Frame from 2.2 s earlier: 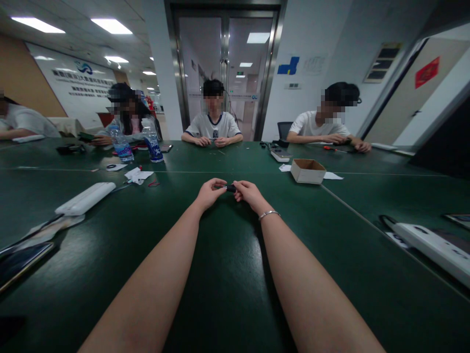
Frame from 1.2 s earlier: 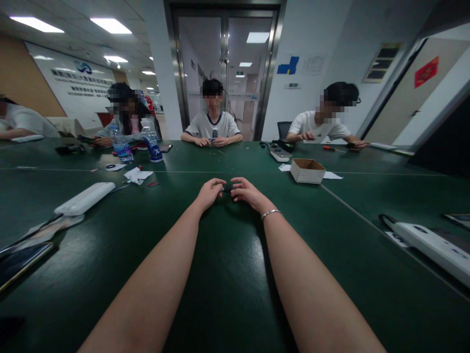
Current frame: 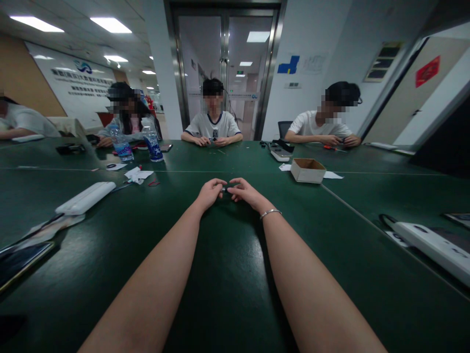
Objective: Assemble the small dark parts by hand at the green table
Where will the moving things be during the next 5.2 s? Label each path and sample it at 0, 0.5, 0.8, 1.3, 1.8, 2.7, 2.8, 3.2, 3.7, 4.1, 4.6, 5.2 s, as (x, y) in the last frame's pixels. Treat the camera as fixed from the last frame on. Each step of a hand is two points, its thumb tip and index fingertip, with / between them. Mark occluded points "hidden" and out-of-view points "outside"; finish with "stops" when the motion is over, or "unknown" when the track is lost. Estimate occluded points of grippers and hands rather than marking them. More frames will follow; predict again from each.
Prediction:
right hand: (229, 193)/(230, 183) (230, 193)/(229, 183) (229, 193)/(228, 185) (229, 191)/(228, 184) (228, 192)/(228, 184) (230, 191)/(229, 185) (230, 192)/(228, 185) (229, 191)/(227, 185) (228, 193)/(227, 185) (224, 192)/(222, 186) (232, 181)/(228, 184) (231, 184)/(228, 185)

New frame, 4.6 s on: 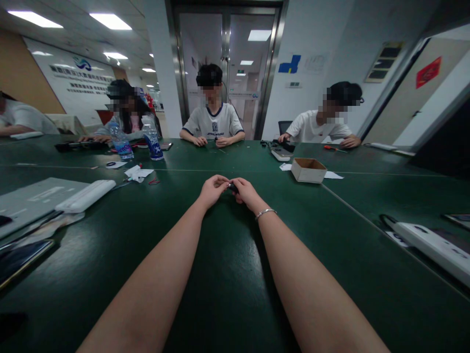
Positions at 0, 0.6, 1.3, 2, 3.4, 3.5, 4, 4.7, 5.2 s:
small dark plastic part with metal tip: (233, 187) (232, 190) (228, 188) (221, 189) (228, 188) stops
left hand: (230, 184)/(228, 182) (231, 185)/(227, 189) (225, 183)/(222, 198) (216, 183)/(216, 195) (223, 183)/(225, 183) (223, 183)/(224, 184) (223, 182)/(221, 189) (220, 178)/(215, 194) (222, 180)/(219, 190)
right hand: (233, 180)/(229, 183) (231, 183)/(228, 184) (229, 188)/(224, 181) (225, 191)/(213, 182) (228, 189)/(224, 184) stops

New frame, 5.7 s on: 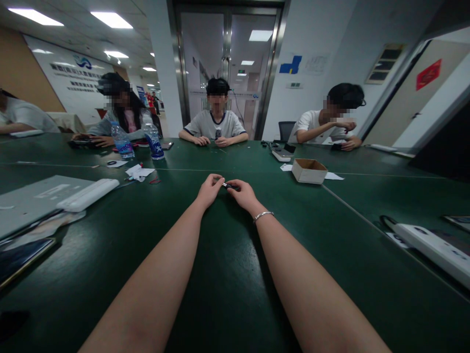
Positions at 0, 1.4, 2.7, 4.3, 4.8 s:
left hand: (222, 181)/(223, 179) (233, 188)/(221, 191) unknown

